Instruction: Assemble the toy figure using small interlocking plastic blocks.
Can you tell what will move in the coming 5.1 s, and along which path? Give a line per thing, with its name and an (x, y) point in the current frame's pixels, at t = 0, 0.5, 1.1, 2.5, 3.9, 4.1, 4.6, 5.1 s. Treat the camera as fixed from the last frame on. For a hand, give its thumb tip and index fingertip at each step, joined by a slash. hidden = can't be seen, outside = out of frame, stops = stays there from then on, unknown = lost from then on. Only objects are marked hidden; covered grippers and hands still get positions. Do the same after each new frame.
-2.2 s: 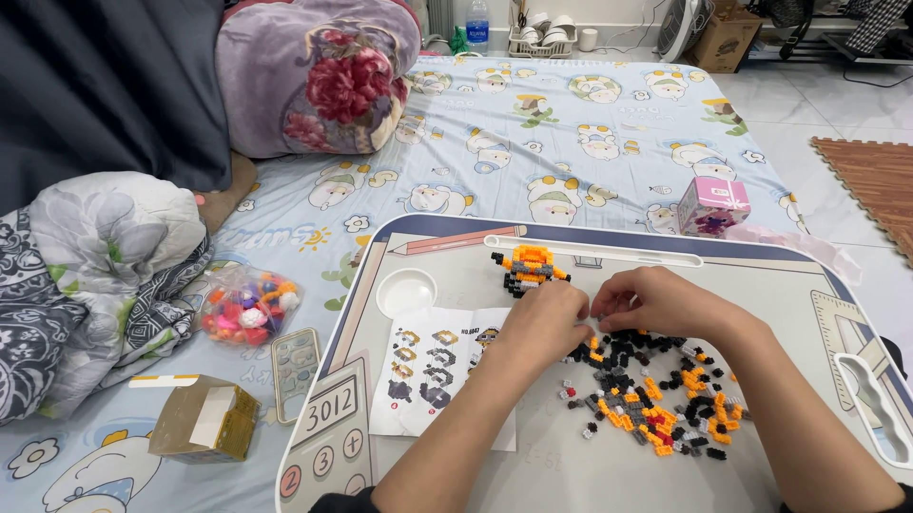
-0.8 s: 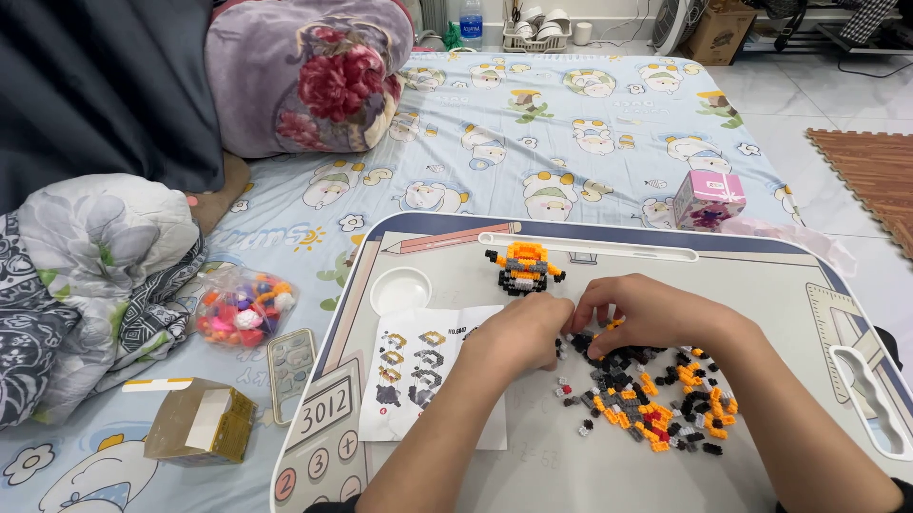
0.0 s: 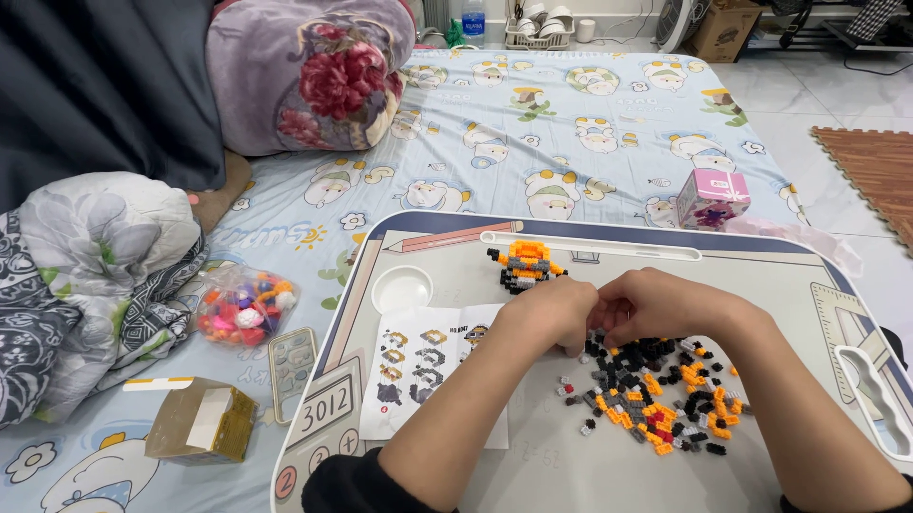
small gray block: hidden hidden hidden hidden (713, 373) (661, 308) (622, 262) (624, 264)
left hand: (568, 356)/(578, 334) (552, 337)/(577, 330) (590, 285)/(591, 295) (597, 283)/(599, 265) (601, 291)/(605, 280) (608, 291)/(609, 279) (609, 280)/(608, 261) (612, 287)/(609, 266)
right hand: (605, 352)/(606, 338) (627, 336)/(622, 331) (605, 294)/(607, 294) (601, 341)/(595, 331) (726, 376)/(718, 387) (667, 312)/(664, 318) (634, 272)/(623, 259) (627, 271)/(621, 266)

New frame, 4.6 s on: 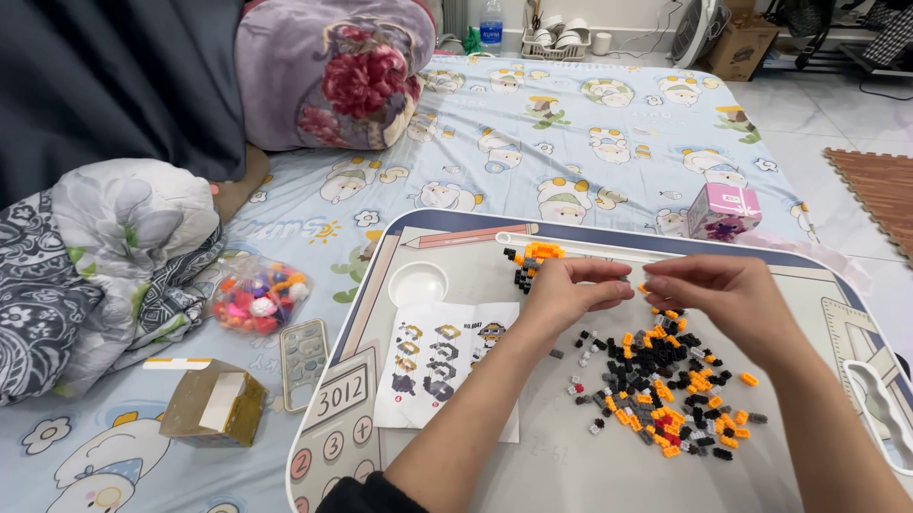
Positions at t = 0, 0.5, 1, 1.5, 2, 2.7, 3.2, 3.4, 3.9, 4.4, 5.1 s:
small gray block: (645, 274) (647, 276) (642, 280) (634, 284) (636, 286) (638, 289) (640, 290) (641, 281) (595, 367) hidden hidden
left hand: (633, 290)/(631, 271) (635, 298)/(631, 276) (636, 308)/(625, 273) (632, 303)/(626, 285) (631, 302)/(624, 284) (634, 302)/(631, 281) (636, 304)/(633, 281) (642, 298)/(635, 288) stops
right hand: (657, 284)/(645, 270) (650, 282)/(643, 277) (645, 278)/(633, 277) (643, 281)/(631, 282) (643, 281)/(631, 282) (642, 285)/(636, 282) (643, 284)/(636, 282) (640, 287)/(630, 282) (605, 376)/(600, 367) (712, 337)/(697, 341) (702, 442)/(700, 441)

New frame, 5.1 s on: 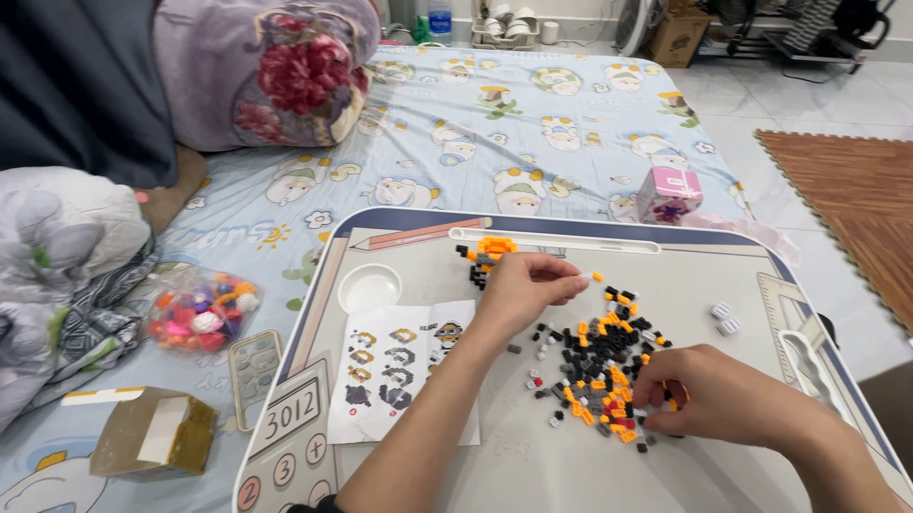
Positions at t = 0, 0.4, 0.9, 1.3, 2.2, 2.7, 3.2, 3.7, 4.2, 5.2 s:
tiny white block: hidden (630, 418) (636, 306) (619, 269) (613, 270) (603, 276) (602, 279) (603, 283) (602, 282) hidden
left hand: (587, 281)/(579, 282) (591, 281)/(581, 283) (596, 285)/(586, 285) (596, 285)/(597, 276) (595, 289)/(594, 264) (594, 285)/(587, 268) (593, 287)/(586, 271) (595, 292)/(591, 276) (596, 292)/(592, 275) (602, 306)/(597, 290)
right hand: (652, 423)/(651, 421) (641, 419)/(650, 425) (646, 303)/(641, 309) (627, 276)/(618, 271) (620, 267)/(611, 267) (613, 273)/(603, 275) (610, 274)/(603, 275) (611, 280)/(606, 280) (611, 278)/(604, 278) (606, 288)/(597, 284)

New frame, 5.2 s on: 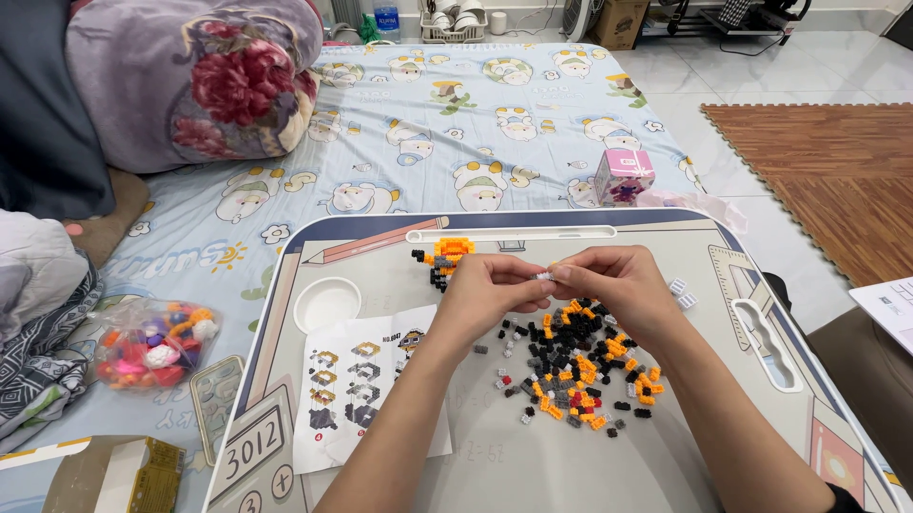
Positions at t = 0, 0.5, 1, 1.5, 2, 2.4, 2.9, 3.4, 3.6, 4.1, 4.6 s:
tiny pale block: hidden hidden hidden hidden hidden hidden hidden hidden hidden (591, 299) (565, 280)
left hand: (554, 292)/(549, 277) (544, 288)/(541, 279) (543, 290)/(541, 281) (544, 290)/(542, 281) (545, 291)/(543, 281) (548, 292)/(543, 278) (546, 290)/(544, 277) (537, 268)/(538, 274) (539, 272)/(539, 280) (548, 275)/(544, 281) (551, 278)/(547, 282)
right hand: (558, 274)/(550, 271) (551, 268)/(542, 263) (548, 273)/(540, 269) (548, 273)/(537, 270) (546, 274)/(539, 270) (546, 272)/(539, 270) (546, 271)/(538, 268) (618, 322)/(619, 325) (609, 320)/(614, 325) (598, 306)/(600, 311) (564, 286)/(568, 286)

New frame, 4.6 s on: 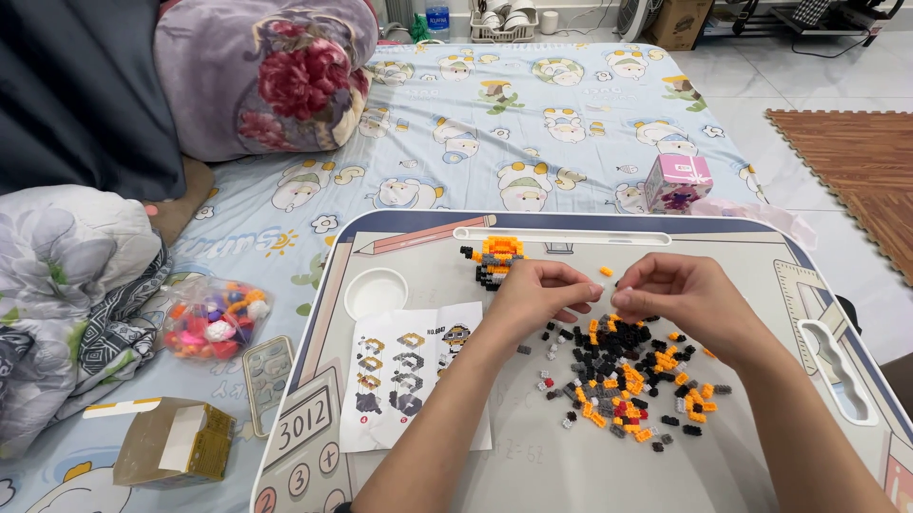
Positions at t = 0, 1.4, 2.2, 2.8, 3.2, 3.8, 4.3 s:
small white block: (599, 288) (595, 271) (598, 272) (584, 270) (595, 271) stops
tiny pale block: (615, 291) (601, 270) (601, 269) hidden hidden hidden hidden
tiny white block: hidden (551, 358) (551, 358) (552, 353) (606, 286) (603, 266) hidden
left hand: (601, 288)/(596, 292) (596, 279)/(589, 270) (601, 285)/(593, 271) (583, 275)/(581, 268) (593, 279)/(589, 269) (593, 273)/(589, 259) (593, 276)/(590, 260)
right hand: (614, 298)/(618, 298) (611, 264)/(604, 275) (606, 269)/(604, 263) (560, 355)/(560, 346) (611, 299)/(602, 287) (613, 268)/(597, 263) (617, 265)/(600, 260)

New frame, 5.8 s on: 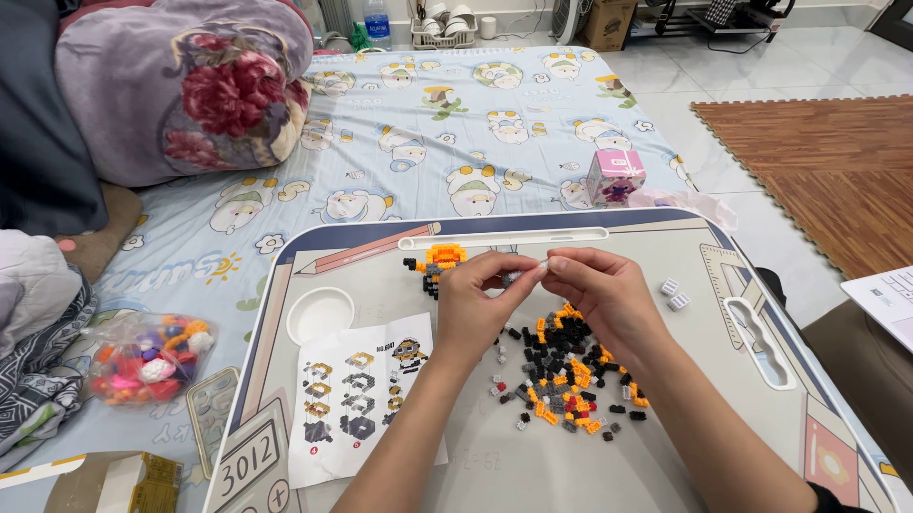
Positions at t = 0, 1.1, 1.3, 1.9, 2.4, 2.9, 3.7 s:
small dark gray block: hidden (499, 349) (540, 299) (553, 268) (550, 267) stops
left hand: (539, 273)/(539, 262) (527, 278)/(526, 268) (536, 283)/(532, 274) (542, 292)/(538, 282) stops
right hand: (553, 260)/(548, 252) (508, 357)/(497, 348) (545, 314)/(539, 297) (561, 273)/(555, 258) (558, 267)/(550, 265) stops

